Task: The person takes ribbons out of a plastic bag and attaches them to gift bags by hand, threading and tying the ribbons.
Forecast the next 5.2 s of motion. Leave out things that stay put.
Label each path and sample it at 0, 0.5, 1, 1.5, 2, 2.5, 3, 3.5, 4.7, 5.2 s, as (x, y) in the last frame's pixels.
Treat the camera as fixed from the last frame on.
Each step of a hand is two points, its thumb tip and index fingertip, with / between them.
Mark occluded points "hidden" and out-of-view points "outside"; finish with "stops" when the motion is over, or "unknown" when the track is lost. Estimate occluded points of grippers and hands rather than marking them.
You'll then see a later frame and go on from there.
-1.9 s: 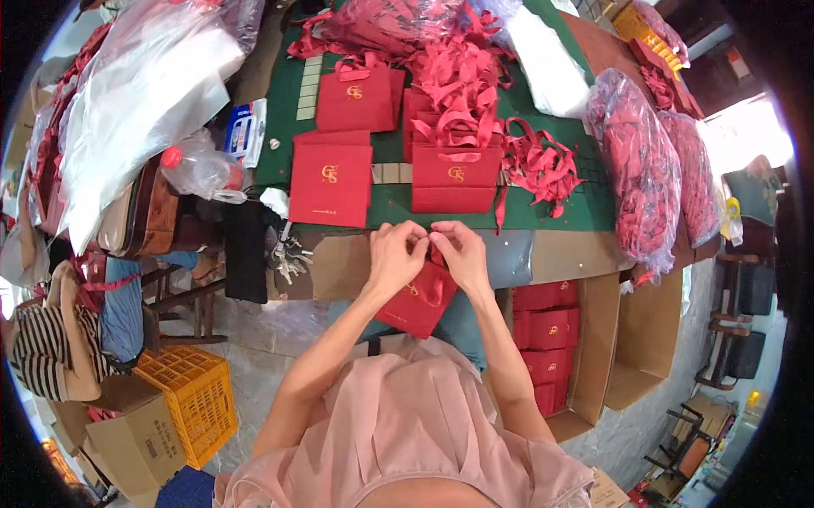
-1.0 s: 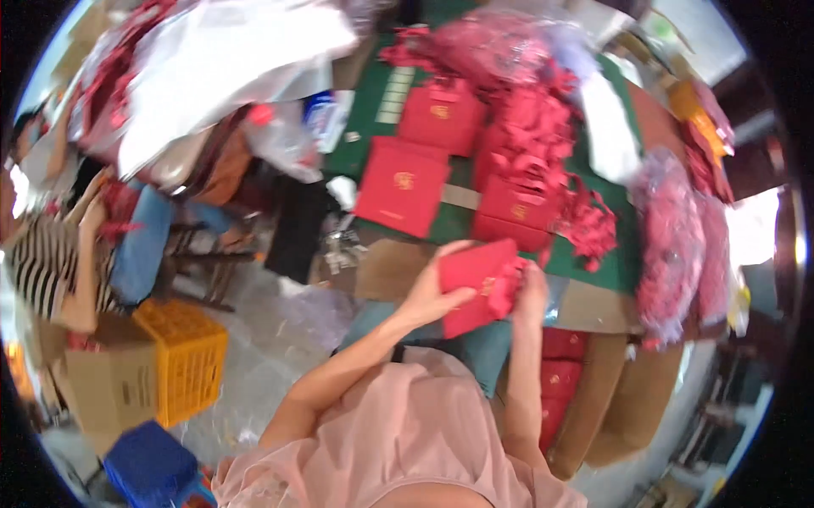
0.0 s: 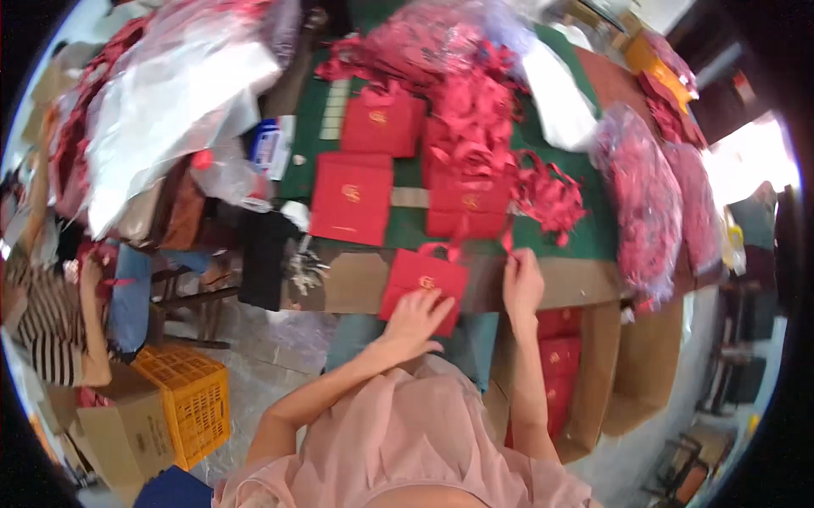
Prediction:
red gift bag with gold logo: (425, 291) (444, 289) (429, 296) (438, 307) (443, 311) (442, 301) (427, 301) (442, 297) (442, 289) (435, 291)
red ribbon: (507, 241) (498, 255) (498, 249) (503, 254) (502, 255) (503, 250) (502, 255) (489, 272) (455, 289) (473, 264)
left hand: (439, 344)/(450, 300) (454, 290)/(455, 259) (439, 280)/(438, 258) (439, 283)/(445, 268) (443, 285)/(451, 273) (438, 287)/(446, 279) (443, 292)/(455, 290) (451, 285)/(449, 279) (432, 291)/(432, 284) (421, 266)/(424, 245)
right hand: (512, 259)/(515, 258) (482, 289)/(483, 281) (463, 293)/(459, 282) (461, 282)/(463, 277) (456, 280)/(462, 277) (464, 278)/(468, 277) (464, 286)/(462, 280) (493, 256)/(492, 249) (473, 282)/(482, 269) (448, 277)/(453, 274)

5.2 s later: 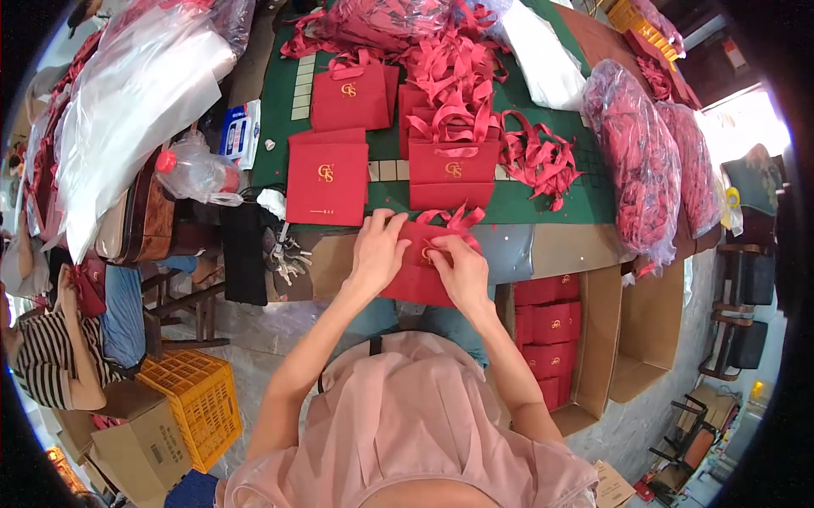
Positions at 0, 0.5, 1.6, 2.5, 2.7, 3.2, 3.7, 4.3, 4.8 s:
red gift bag with gold logo: (421, 265) (419, 275) (435, 286) (428, 282) (425, 283) (428, 281) (433, 284) (438, 277) (383, 212)
red ribbon: (458, 234) (458, 233) (442, 254) (455, 252) (448, 252) (443, 250) (446, 267) (482, 232) (393, 170)
left hand: (403, 242)/(403, 219) (409, 242)/(408, 234) (422, 259)/(422, 253) (410, 252)/(408, 245) (414, 246)/(407, 237) (424, 238)/(417, 230) (436, 244)/(432, 238) (424, 290)/(417, 261) (354, 232)/(341, 201)
right hand: (433, 250)/(438, 246) (423, 247)/(430, 248) (440, 248)/(441, 246) (449, 215)/(449, 216) (467, 226)/(474, 227) (455, 231)/(462, 232) (441, 238)/(444, 238) (501, 200)/(496, 208) (487, 226)/(489, 221)

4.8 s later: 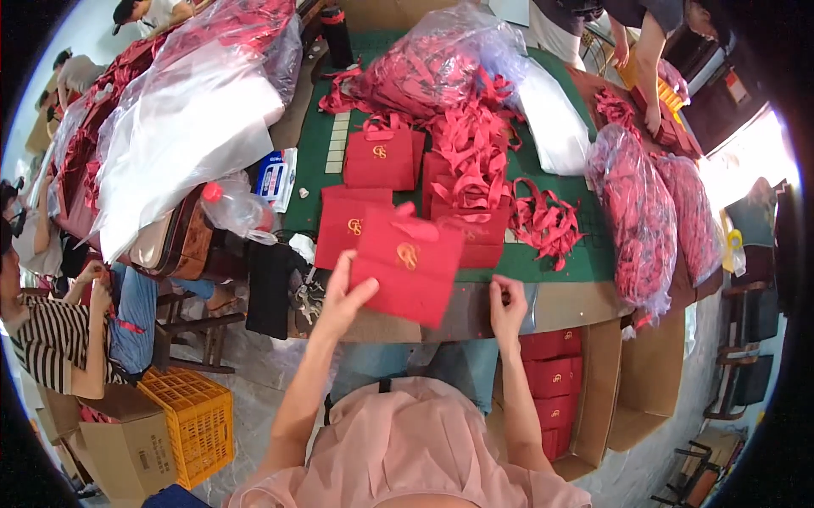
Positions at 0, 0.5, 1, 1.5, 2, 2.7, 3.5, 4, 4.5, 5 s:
red gift bag with gold logo: (406, 265) (378, 153) (389, 164) stops
red gift bag with gold logo: (342, 232) (342, 232) (362, 231) (377, 280) (417, 328) (431, 328) (431, 331) (423, 327) (436, 331) (425, 314)
red ribbon: (416, 229) (380, 124) hidden hidden hidden hidden hidden hidden hidden hidden
red ribbon: hidden hidden hidden hidden (495, 283) (497, 290) (501, 315) (495, 284) (472, 318) (457, 293)
bunch of loose red ribbons: (546, 222) (546, 222) (546, 222) (544, 233) (535, 256) stops
left hand: (378, 281)/(367, 252) (362, 169)/(350, 153) (358, 221)/(352, 201) (377, 268)/(367, 239) (419, 313)/(411, 291) (437, 311)/(432, 292) (434, 315)/(437, 304) (445, 319)/(451, 314) (452, 317)/(448, 311) (448, 299)/(442, 285)
right hand: (496, 283)/(498, 278) (484, 293)/(487, 288) (509, 275)/(513, 263) (519, 265)/(523, 258) (498, 303)/(504, 296) (454, 313)/(458, 310) (450, 310)/(456, 304) (456, 310)/(454, 313) (474, 279)/(476, 283) (464, 303)/(466, 306)

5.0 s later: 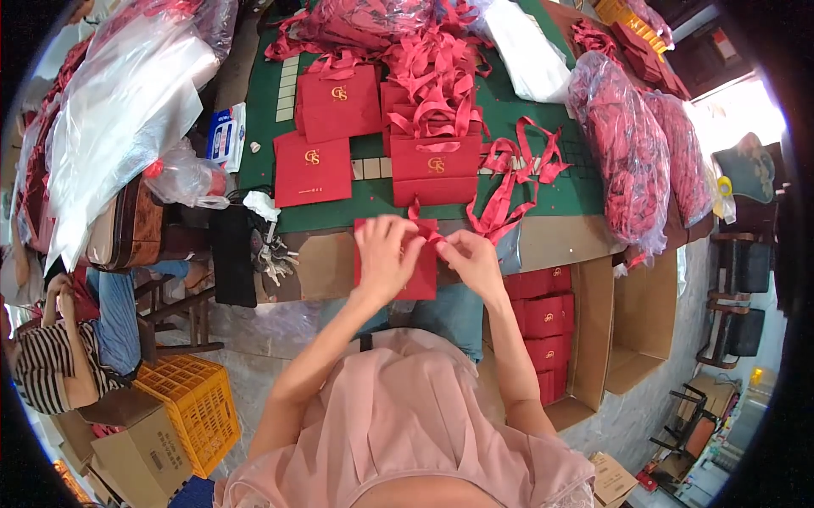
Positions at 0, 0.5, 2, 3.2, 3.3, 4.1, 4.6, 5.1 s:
red gift bag with gold logo: (397, 260) (397, 257) (403, 267) (418, 266) (419, 267) (406, 290) stops
red ribbon: (430, 234) (431, 256) (442, 238) (443, 235) (442, 231) (430, 254) (419, 259) (415, 260)
left hand: (420, 242)/(412, 227) (407, 272)/(411, 268) (383, 244)/(383, 226) (390, 247)/(388, 238) (391, 251)/(385, 240) (406, 267)/(399, 263) (388, 238)/(378, 235) (396, 225)/(391, 223)
right hand: (439, 244)/(441, 247) (456, 223)/(458, 224) (401, 245)/(408, 245) (405, 249)/(407, 244) (413, 245)/(413, 238) (421, 207)/(420, 209) (419, 223)/(431, 221) (410, 223)/(416, 222)

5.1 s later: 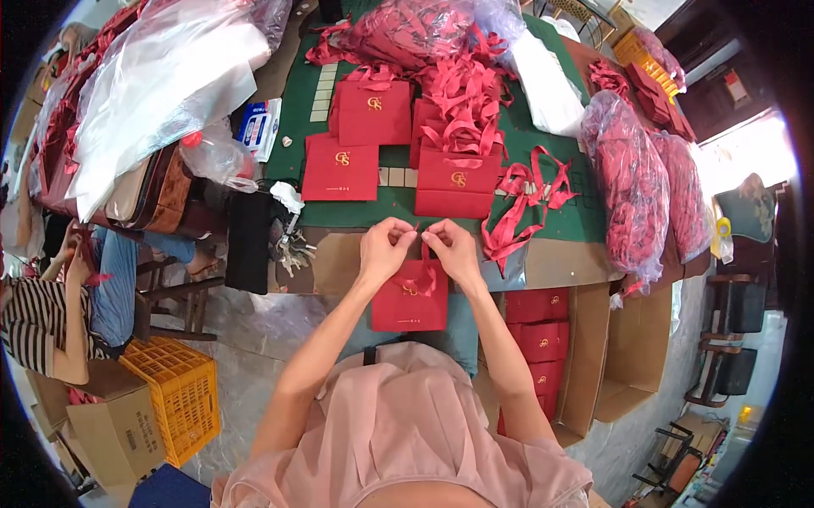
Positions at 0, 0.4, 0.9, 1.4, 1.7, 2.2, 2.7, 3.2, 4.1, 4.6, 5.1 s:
red gift bag with gold logo: (410, 295) (411, 297) (420, 293) (427, 314) (417, 262) (389, 269) (397, 271) (407, 271) (411, 281) (409, 281) (400, 279)
red ribbon: (426, 269) (423, 280) (434, 256) (449, 287) (446, 259) (445, 229) (403, 214) (406, 212) (406, 223) (407, 231) (414, 235)
red ribbon: hidden hidden hidden hidden hidden hidden (500, 245) (481, 254) (484, 253) (484, 249) (485, 257)
left hand: (412, 234)/(407, 232) (417, 242)/(416, 242) (407, 263)/(394, 245) (399, 299)/(402, 294) (386, 294)/(396, 262) (386, 287)/(383, 268) (406, 305)/(413, 266) (413, 260)/(413, 229) (412, 261)/(416, 251) (411, 266)/(414, 256) (420, 273)/(422, 268)
right hand: (425, 234)/(430, 234) (425, 239)/(425, 237) (455, 233)/(453, 237) (460, 254)/(454, 258) (475, 228)/(466, 230) (481, 207)/(475, 204) (490, 267)/(491, 261) (431, 278)/(435, 272) (428, 253)/(441, 252) (433, 252)/(436, 249) (422, 259)/(419, 260)

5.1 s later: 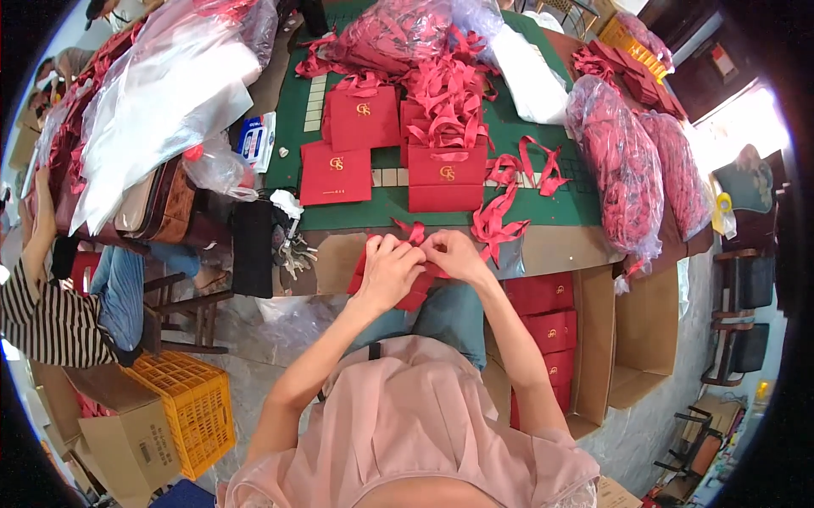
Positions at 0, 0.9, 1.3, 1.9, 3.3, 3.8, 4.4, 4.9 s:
red gift bag with gold logo: (401, 276) (418, 262) (407, 254) (407, 254) (418, 265) (427, 266) (424, 279) (423, 275)
red ribbon: (411, 231) (410, 208) (408, 209) (408, 209) (409, 212) (404, 215) (414, 216) (411, 211)
red ribbon: (482, 248) (456, 236) (445, 248) (446, 234) (434, 222) (431, 220) (435, 254) (431, 263)
left hand: (419, 267)/(420, 262) (429, 238)/(422, 220) (442, 266)/(442, 258) (424, 254)/(429, 254) (402, 244)/(405, 235) (406, 244)/(404, 235) (415, 251)/(417, 245) (415, 250)/(415, 243)
right hand: (421, 254)/(419, 255) (448, 233)/(449, 238) (445, 218)/(447, 222) (429, 284)/(424, 273) (417, 244)/(421, 242) (422, 242)/(426, 235) (422, 242)/(423, 245) (419, 232)/(421, 235)

